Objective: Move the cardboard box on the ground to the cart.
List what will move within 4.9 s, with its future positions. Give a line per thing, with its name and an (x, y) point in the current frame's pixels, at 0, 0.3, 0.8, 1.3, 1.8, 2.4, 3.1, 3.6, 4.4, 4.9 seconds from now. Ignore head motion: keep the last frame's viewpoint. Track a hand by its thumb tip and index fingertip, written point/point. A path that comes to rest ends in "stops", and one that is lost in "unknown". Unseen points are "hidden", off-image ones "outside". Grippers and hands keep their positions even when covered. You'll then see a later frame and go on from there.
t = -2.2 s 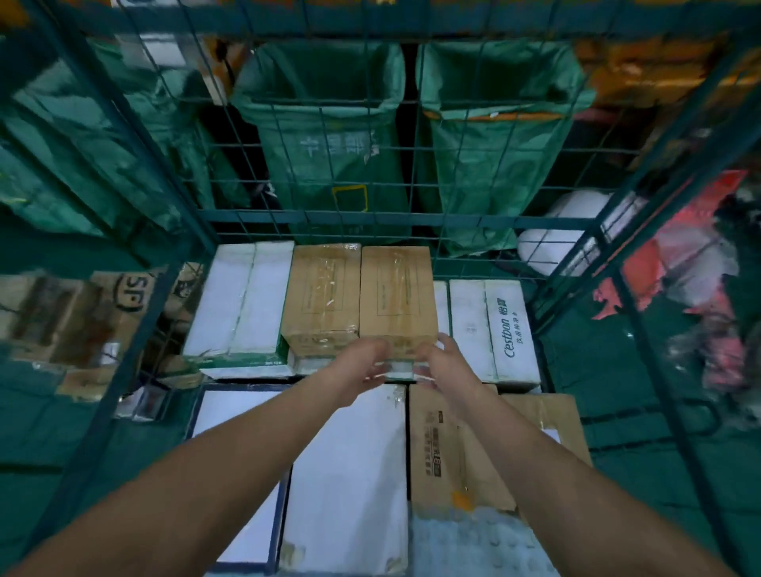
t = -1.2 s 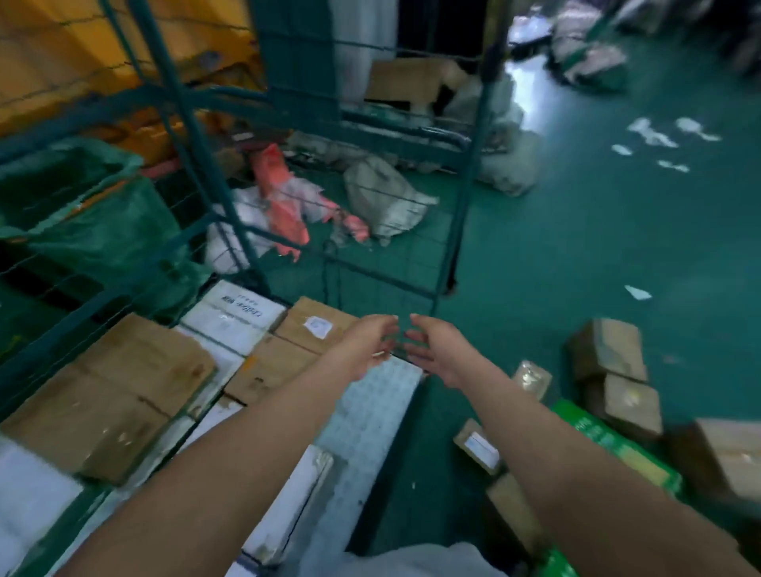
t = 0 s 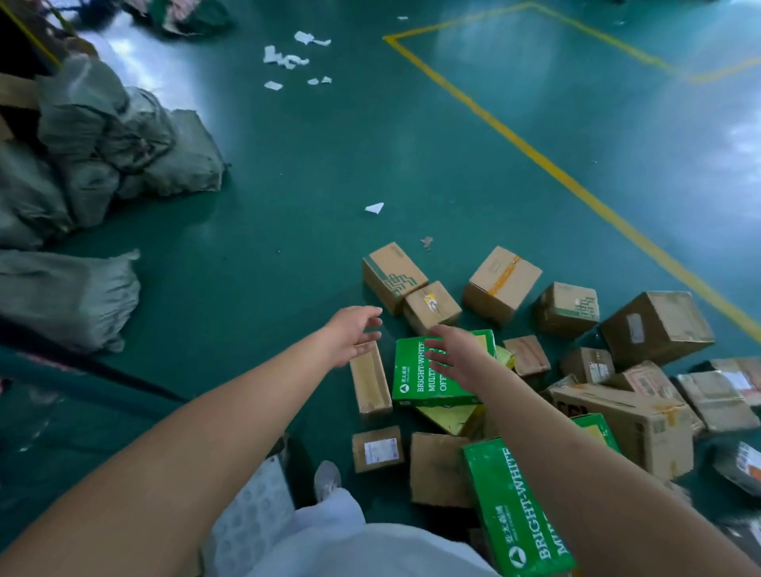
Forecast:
brown China Post cardboard box with green print: (394, 275) (394, 275) (394, 275) (394, 275) (394, 275) (394, 275) (395, 268) (421, 206) (393, 225) (331, 347)
left hand: (380, 313)/(381, 316) (349, 273)/(349, 277) (375, 211)/(376, 217) (373, 152)/(372, 156) (390, 149)/(387, 155) (389, 242)/(385, 239) (392, 246)/(379, 245) (411, 175)/(403, 174) (410, 172)/(426, 172) (363, 290)/(402, 288)
right hand: (433, 330)/(429, 332) (402, 296)/(398, 298) (420, 239)/(415, 245) (406, 173)/(404, 182) (419, 178)/(416, 185) (410, 268)/(410, 273) (408, 271)/(415, 284) (432, 203)/(442, 225) (376, 221)/(368, 259) (277, 349)/(248, 395)

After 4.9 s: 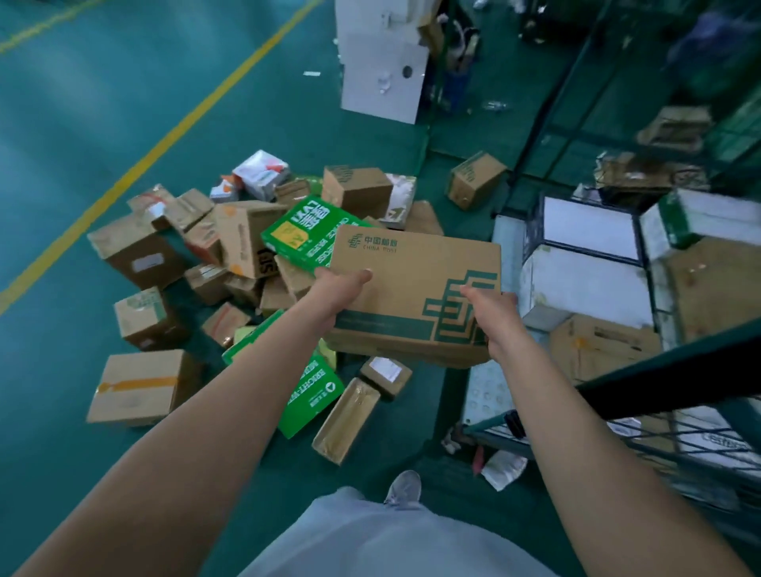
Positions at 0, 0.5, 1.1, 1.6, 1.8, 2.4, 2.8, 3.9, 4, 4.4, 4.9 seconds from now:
brown China Post cardboard box with green print: (414, 294) (487, 255) (524, 179) (580, 153) (604, 133) (699, 142) (745, 181) outside outside outside outside
left hand: (369, 267)/(329, 272) (463, 215)/(413, 220) (501, 143)/(468, 148) (552, 122)/(525, 125) (590, 91)/(558, 108) (712, 78)/(676, 107) (739, 142)/(715, 151) outside outside (737, 351)/outside (745, 357)/outside
right hand: (464, 283)/(497, 294) (536, 256)/(559, 277) (574, 183)/(584, 207) (632, 165)/(648, 188) (657, 140)/(664, 166) outside outside outside outside outside/(748, 397) outside

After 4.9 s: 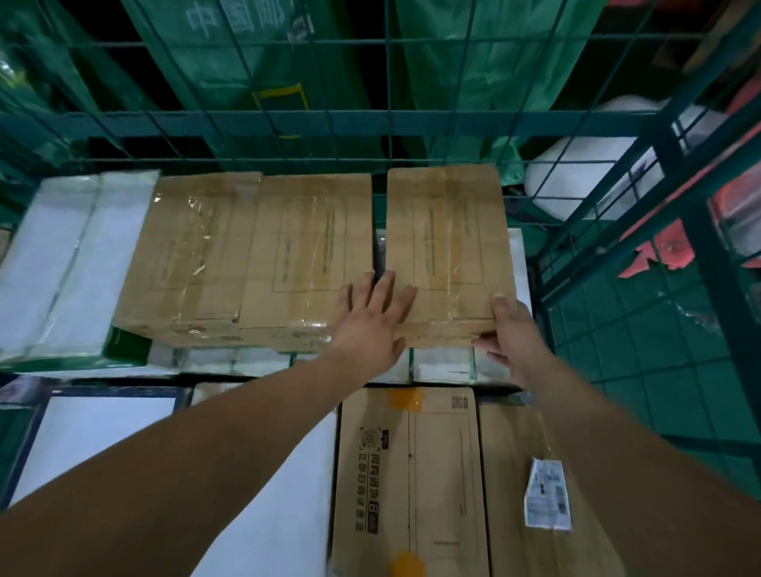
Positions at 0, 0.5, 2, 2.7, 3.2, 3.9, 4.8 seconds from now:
brown China Post cardboard box with green print: (447, 252) (441, 255) (412, 269) stops
left hand: (406, 333)/(411, 279) (417, 349)/(417, 303) unknown

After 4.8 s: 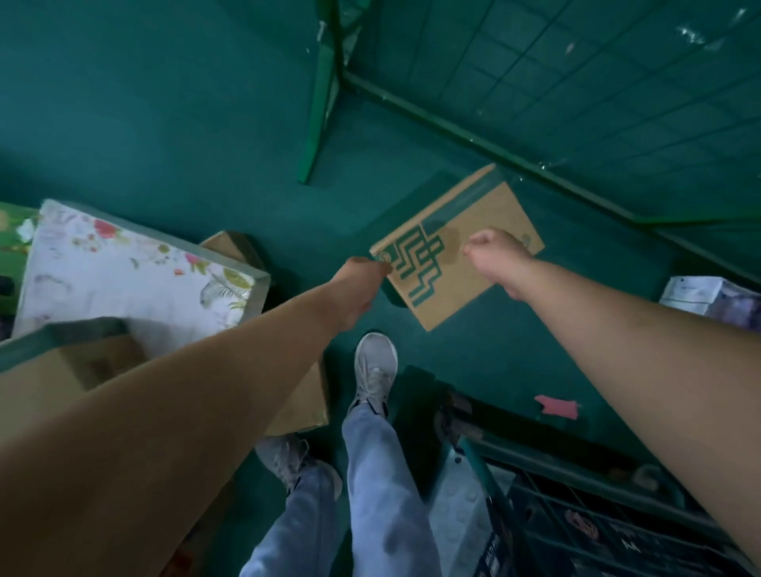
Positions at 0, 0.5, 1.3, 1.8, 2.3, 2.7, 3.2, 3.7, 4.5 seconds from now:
brown China Post cardboard box with green print: (455, 246) (443, 243) (381, 281) (190, 481) outside outside outside outside outside
left hand: (386, 269)/(385, 276) (387, 228)/(387, 240) (308, 259)/(287, 252) outside unknown
right hand: (464, 244)/(466, 241) (458, 190)/(498, 171) (428, 230)/(470, 242) outside unknown

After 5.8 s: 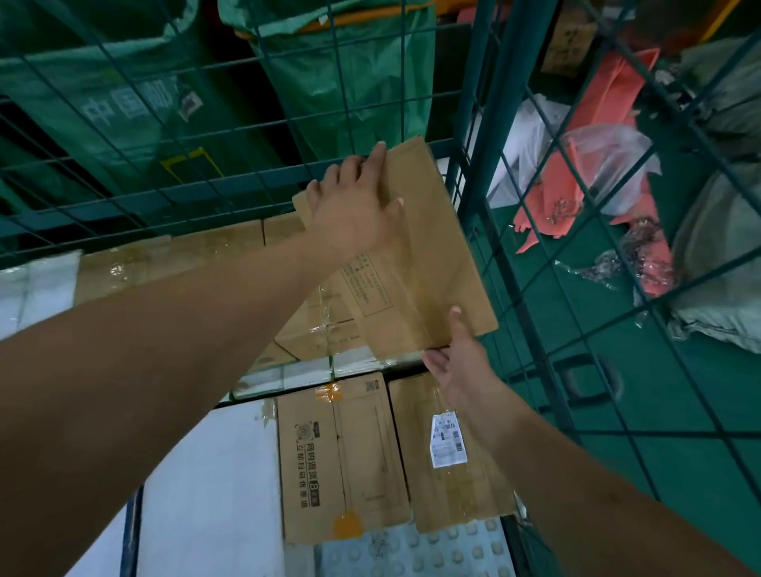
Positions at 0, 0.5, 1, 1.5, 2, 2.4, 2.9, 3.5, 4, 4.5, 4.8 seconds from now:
brown China Post cardboard box with green print: (398, 252) (429, 263) (414, 257) (415, 265) stops
left hand: (400, 198)/(377, 142) (403, 305)/(408, 263) (369, 333)/(399, 284) (386, 378)/(378, 335) outside unknown
right hand: (452, 305)/(447, 329) (451, 325)/(446, 328) (425, 318)/(423, 310) (395, 360)/(402, 349) outside unknown

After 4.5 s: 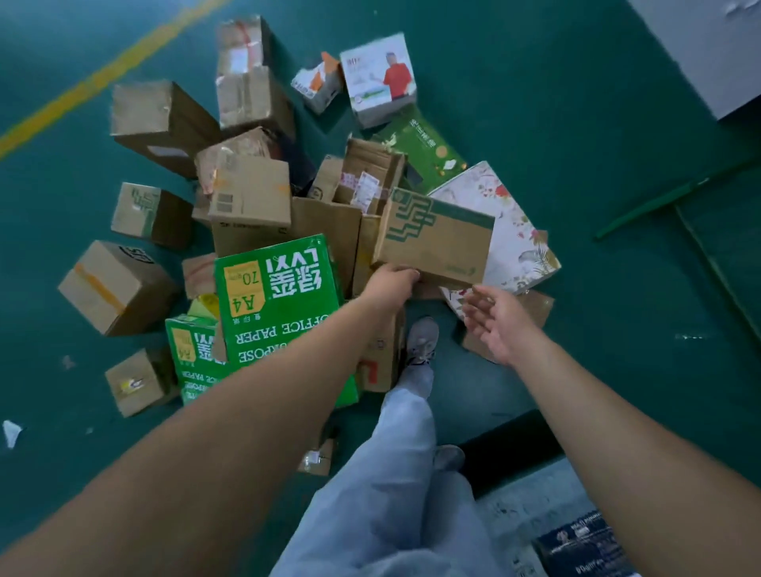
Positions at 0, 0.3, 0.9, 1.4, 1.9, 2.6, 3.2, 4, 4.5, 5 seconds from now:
brown China Post cardboard box with green print: (434, 239) (434, 239) (437, 237) (472, 235) (575, 281) outside outside outside outside outside
left hand: (414, 277)/(414, 274) (413, 247)/(400, 238) (402, 242)/(383, 243) (440, 190)/(413, 200) (561, 196)/(527, 201) outside/(689, 533) outside outside outside outside
right hand: (476, 290)/(468, 294) (467, 265)/(463, 270) (465, 266)/(470, 272) (534, 227)/(551, 238) (718, 320)/(716, 333) outside outside outside outside outside

